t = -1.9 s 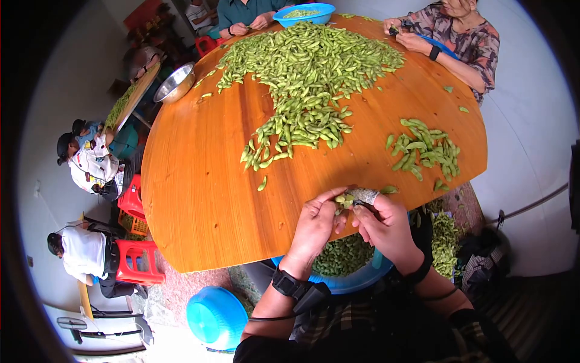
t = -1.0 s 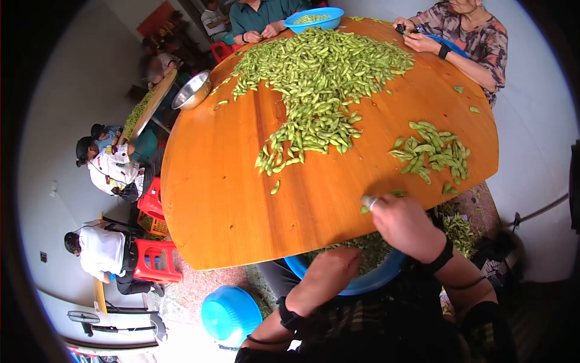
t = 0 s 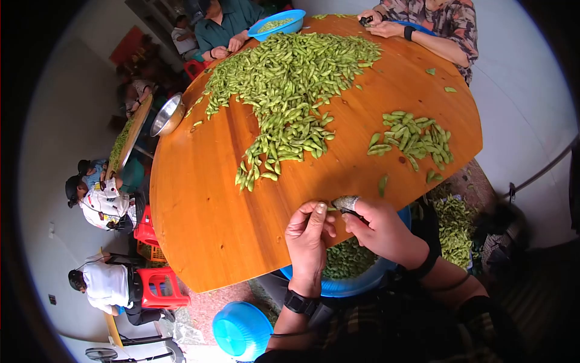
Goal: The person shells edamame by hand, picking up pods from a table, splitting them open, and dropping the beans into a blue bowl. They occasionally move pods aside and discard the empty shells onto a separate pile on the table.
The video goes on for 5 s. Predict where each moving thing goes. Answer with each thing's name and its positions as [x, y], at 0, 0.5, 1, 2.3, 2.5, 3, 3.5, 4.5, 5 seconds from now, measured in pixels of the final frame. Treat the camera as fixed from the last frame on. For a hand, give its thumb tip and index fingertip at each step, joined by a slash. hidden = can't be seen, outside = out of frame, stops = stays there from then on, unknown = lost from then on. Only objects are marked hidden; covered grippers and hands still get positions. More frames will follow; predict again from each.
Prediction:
small teal-handled knife: [364, 221] [376, 230] [377, 232] [415, 201] [386, 236] [380, 248] [385, 254] [378, 254] [374, 254]
green edamame pod: [328, 209] [338, 208] [340, 210] hidden hidden hidden hidden hidden hidden
green edamame pod: hidden [297, 229] [297, 229] [299, 231] [324, 222] [344, 220] [347, 226] [337, 228] [331, 230]
left hand: [322, 207]/[324, 202] [341, 216]/[335, 199] [340, 218]/[338, 205] [291, 237]/[297, 224] [318, 230]/[321, 226] [339, 233]/[340, 215] [346, 238]/[341, 228] [340, 238]/[333, 238] [323, 226]/[328, 226]
right hand: [348, 219]/[341, 209] [353, 218]/[354, 224] [352, 215]/[348, 217] [399, 178]/[392, 174] [367, 220]/[355, 214] [356, 236]/[360, 246] [363, 243]/[366, 252] [351, 236]/[350, 241] [343, 240]/[341, 242]

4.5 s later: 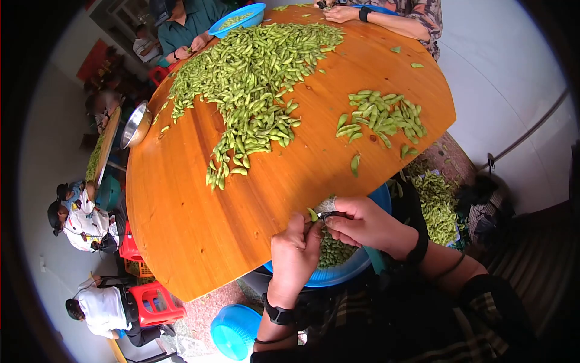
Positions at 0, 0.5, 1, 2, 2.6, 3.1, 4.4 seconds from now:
small teal-handled knife: [359, 236] [355, 236] [386, 173] [357, 215] [358, 215] [357, 216] [390, 167]
green edamame pod: hidden hidden hidden [314, 193] [314, 202] [315, 204] [355, 138]
left hand: [317, 225]/[310, 226] [298, 215]/[303, 214] [297, 222]/[303, 212] [317, 203]/[309, 179] [306, 197]/[316, 187] [312, 209]/[318, 201] [229, 190]/[222, 186]
right hand: [329, 221]/[328, 226] [321, 226]/[319, 228] [368, 158]/[359, 150] [330, 201]/[334, 211] [330, 201]/[328, 207] [332, 205]/[323, 202] [370, 145]/[360, 140]

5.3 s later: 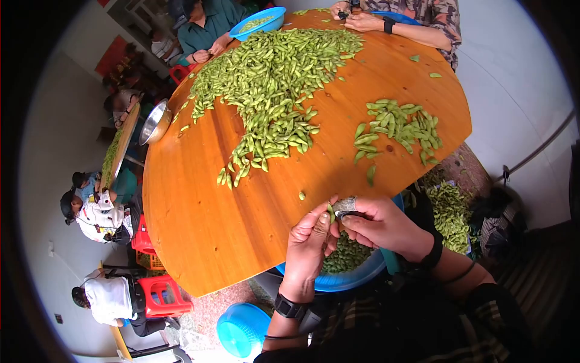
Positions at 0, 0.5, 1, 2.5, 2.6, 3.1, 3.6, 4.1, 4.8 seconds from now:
small teal-handled knife: [375, 236] [380, 243] [376, 246] [410, 175] [411, 176] [410, 175] [367, 210] [367, 217] [362, 213]
green edamame pod: [331, 213] [338, 222] [332, 231] hidden hidden hidden hidden hidden hidden
green edamame pod: hidden hidden hidden hidden hidden [235, 173] [319, 184] [325, 193] [318, 189]
left hand: [327, 215]/[334, 198] [334, 235]/[336, 209] [327, 240]/[336, 214] [304, 208]/[305, 201] [316, 210]/[317, 205] [238, 178]/[235, 171] [319, 194]/[319, 182] [330, 205]/[325, 184] [318, 194]/[320, 178]
right hand: [345, 223]/[343, 229] [353, 233]/[347, 236] [350, 238]/[339, 230] [393, 151]/[392, 153] [394, 151]/[392, 153] [395, 150]/[389, 148] [339, 195]/[338, 202] [338, 201]/[342, 210] [332, 195]/[324, 195]

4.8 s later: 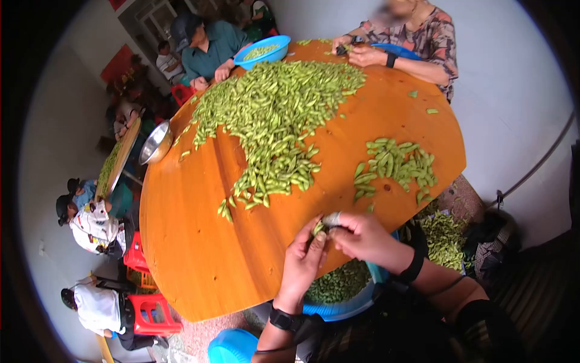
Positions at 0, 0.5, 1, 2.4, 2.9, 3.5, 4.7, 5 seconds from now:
small teal-handled knife: [361, 250] [346, 254] [347, 259] [363, 250] [369, 257] [368, 259] [405, 204] [372, 250]
green edamame pod: [319, 228] [310, 236] [307, 232] hidden hidden hidden hidden hidden
green edamame pod: hidden hidden hidden [309, 226] [328, 234] [326, 238] hidden hidden
green edamame pod: hidden hidden [234, 218] [234, 218] [234, 218] [234, 218] [236, 216] [310, 228]
left hand: [319, 232]/[321, 216] [303, 233]/[314, 226] [306, 245]/[311, 239] [313, 235]/[312, 223] [332, 245]/[327, 229] [326, 247]/[326, 238] [238, 220]/[231, 217] [309, 237]/[307, 227]
right hand: [333, 234]/[325, 233] [322, 241]/[317, 232] [323, 233]/[313, 231] [338, 234]/[340, 237] [343, 246]/[345, 253] [341, 248]/[338, 252] [390, 181]/[386, 185] [351, 233]/[342, 233]

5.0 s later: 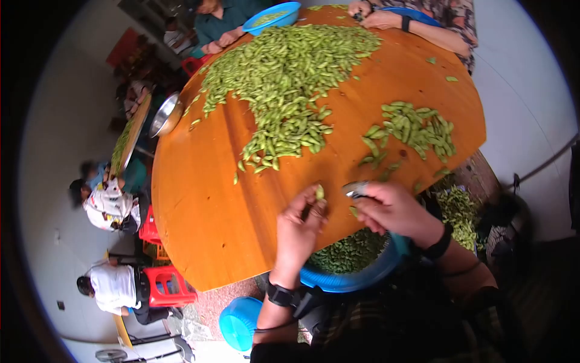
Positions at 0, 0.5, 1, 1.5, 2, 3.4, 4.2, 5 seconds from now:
small teal-handled knife: [384, 220] [386, 234] [382, 236] [369, 241] [373, 245] [370, 199] [371, 199] [430, 174]
green edamame pod: [319, 192] [345, 208] [342, 207] [324, 213] [331, 222] hidden hidden hidden
left hand: [318, 202]/[317, 192] [347, 216]/[345, 201] [336, 212]/[342, 198] [331, 210]/[334, 202] [333, 224]/[339, 206] [330, 177]/[334, 165] [333, 177]/[336, 169] [336, 205]/[342, 197]
right hand: [362, 200]/[353, 199] [359, 216]/[362, 225] [356, 215]/[356, 221] [341, 221]/[332, 217] [348, 226]/[338, 222] [347, 179]/[340, 184] [346, 180]/[344, 186] [414, 146]/[412, 147]

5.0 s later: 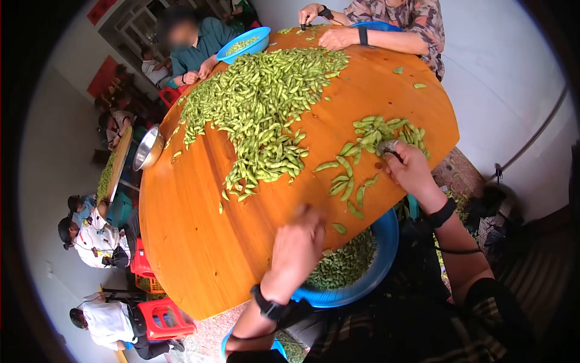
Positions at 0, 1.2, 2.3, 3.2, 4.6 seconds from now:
small teal-handled knife: [407, 181] [354, 225] [343, 228] [339, 231] [370, 205]
green edamame pod: hidden [314, 198] [305, 201] [302, 202] hidden
left hand: [319, 223]/[324, 215] [320, 209]/[317, 187] [295, 199]/[309, 201] [300, 201]/[308, 199] [303, 191]/[301, 179]
right hand: [387, 157]/[386, 158] [327, 204]/[327, 212] [315, 207]/[307, 205] [314, 207]/[306, 206] [344, 189]/[336, 189]

